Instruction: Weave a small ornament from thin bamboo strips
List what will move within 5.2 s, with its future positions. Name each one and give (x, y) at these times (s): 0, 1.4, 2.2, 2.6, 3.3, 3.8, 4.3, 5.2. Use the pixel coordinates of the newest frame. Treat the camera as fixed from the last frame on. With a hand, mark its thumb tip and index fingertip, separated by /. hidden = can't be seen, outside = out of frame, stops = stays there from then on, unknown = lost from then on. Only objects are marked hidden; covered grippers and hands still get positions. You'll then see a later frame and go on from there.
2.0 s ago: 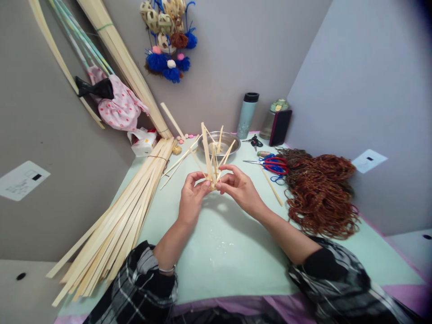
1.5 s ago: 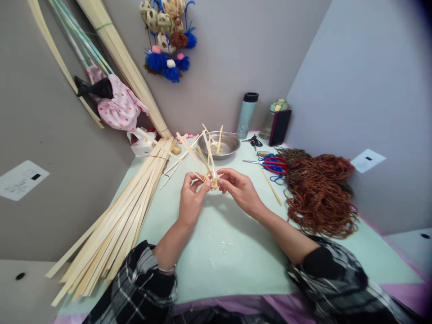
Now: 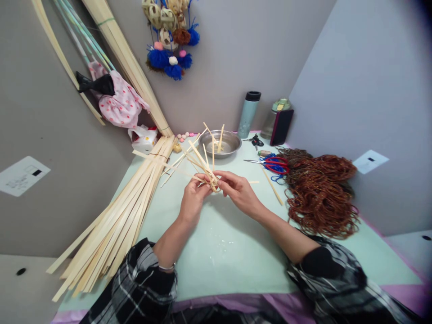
left hand: (214, 184)/(210, 182) (204, 173)/(200, 172) (209, 180)/(209, 172) (205, 176)/(194, 156) (207, 176)/(201, 175) (217, 185)/(209, 174) stops
right hand: (217, 182)/(210, 175) (215, 186)/(214, 170) (214, 191)/(213, 175) (218, 195)/(212, 174) (218, 186)/(217, 170) (218, 187)/(216, 171) (221, 183)/(219, 173) (221, 187)/(218, 171)

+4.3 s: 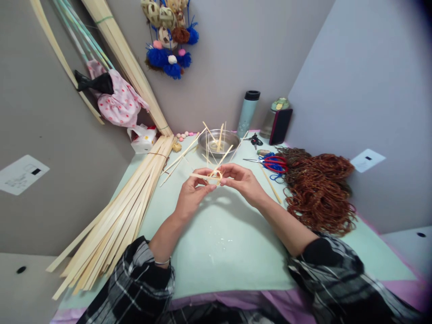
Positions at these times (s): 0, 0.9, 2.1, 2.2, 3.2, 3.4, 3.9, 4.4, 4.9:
small woven bamboo ball with protruding strips: (215, 178) (216, 176) (216, 177) (217, 176) (216, 178) (214, 181) (208, 185) (201, 180) (212, 181)
left hand: (217, 185)/(212, 173) (216, 184)/(210, 171) (217, 185)/(209, 174) (217, 186)/(210, 172) (216, 181)/(215, 174) (213, 179)/(209, 178) (209, 179)/(198, 181) (198, 176)/(192, 173) (208, 178)/(197, 168)
right hand: (220, 181)/(218, 171) (219, 186)/(217, 170) (218, 183)/(217, 172) (218, 187)/(217, 171) (217, 183)/(217, 175) (214, 187)/(214, 178) (208, 190)/(207, 182) (212, 188)/(210, 178) (215, 183)/(216, 180)

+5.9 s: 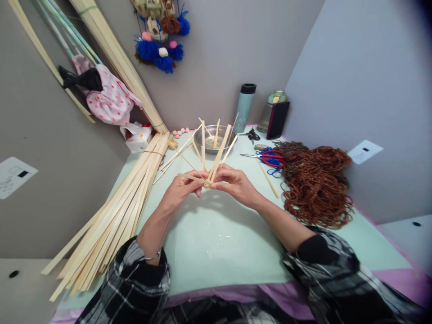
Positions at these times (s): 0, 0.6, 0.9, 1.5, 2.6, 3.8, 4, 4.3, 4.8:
small woven bamboo ball with protruding strips: (208, 182) (208, 186) (207, 190) (208, 187) (201, 176) (209, 176) (208, 175) (208, 177) (208, 172)
left hand: (206, 180)/(209, 179) (206, 186)/(208, 186) (207, 191)/(205, 191) (210, 184)/(202, 185) (194, 170)/(191, 163) (208, 178)/(208, 165) (207, 178)/(209, 164) (205, 176)/(210, 168) (205, 176)/(202, 170)
right hand: (210, 187)/(213, 187) (211, 193)/(213, 192) (210, 197)/(212, 197) (208, 192)/(212, 192) (210, 184)/(212, 172) (210, 184)/(209, 177) (210, 184)/(209, 178) (210, 184)/(209, 177) (211, 181)/(216, 165)

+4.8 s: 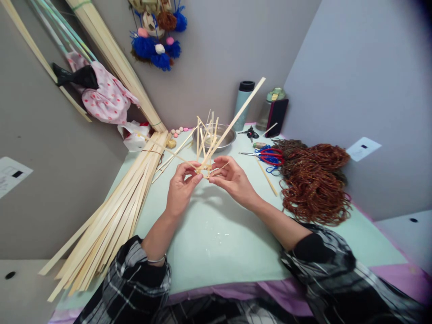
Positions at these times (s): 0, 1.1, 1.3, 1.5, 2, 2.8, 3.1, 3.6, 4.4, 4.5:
small woven bamboo ball with protruding strips: (206, 170) (208, 174) (208, 175) (208, 175) (208, 175) (213, 176) stops
left hand: (203, 175)/(200, 169) (204, 175)/(200, 169) (206, 176)/(201, 169) (206, 178)/(200, 168) (207, 178)/(203, 169) (210, 179)/(203, 173) (211, 182)/(205, 173) (212, 183)/(207, 174) (205, 177)/(209, 171) (205, 177)/(210, 173)
right hand: (209, 180)/(214, 164) (209, 182)/(212, 176) (212, 175)/(212, 176) (211, 177)/(212, 178) (211, 176)/(215, 180) (206, 181)/(205, 177) (209, 181)/(205, 177) (209, 181)/(207, 181) (213, 174)/(217, 175) (213, 176)/(217, 176)

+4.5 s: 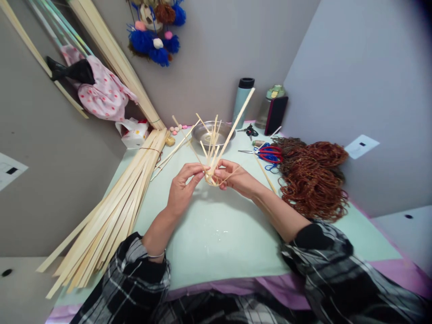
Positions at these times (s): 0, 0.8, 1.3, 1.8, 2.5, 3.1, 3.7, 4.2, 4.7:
small woven bamboo ball with protruding strips: (212, 176) (211, 178) (210, 180) (213, 181) (205, 182) (208, 167) (207, 168) stops
left hand: (204, 174)/(209, 170) (201, 172)/(202, 161) (205, 175)/(202, 162) (212, 182)/(211, 166) (200, 173)/(194, 168) (208, 175)/(198, 167) (208, 175)/(197, 168) (208, 175)/(199, 171) (208, 175)/(199, 173)
right hand: (212, 173)/(216, 174) (215, 171)/(214, 176) (214, 173)/(212, 175) (214, 176)/(212, 176) (209, 176)/(212, 177) (214, 169)/(216, 161) (210, 173)/(218, 167) (208, 175)/(215, 168) (208, 174)/(211, 165)

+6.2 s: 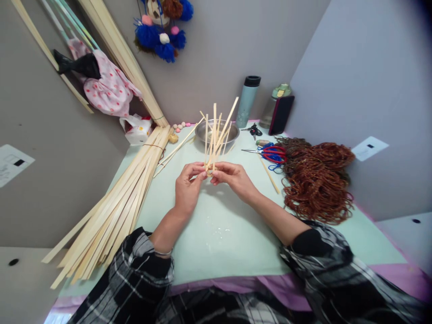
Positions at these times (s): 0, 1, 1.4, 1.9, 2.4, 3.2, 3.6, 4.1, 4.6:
left hand: (208, 171)/(206, 172) (208, 173)/(205, 169) (208, 172)/(210, 168) (204, 168)/(203, 167) (207, 173)/(199, 173) (199, 168)/(197, 156) (211, 173)/(205, 163) (210, 172)/(203, 163) (211, 173)/(203, 166)
right hand: (212, 173)/(208, 170) (211, 175)/(213, 173) (208, 179)/(206, 173) (210, 178)/(211, 153) (206, 182)/(208, 162) (206, 183)/(205, 163) (211, 175)/(216, 162) (213, 177)/(213, 163) (212, 176)/(215, 166)

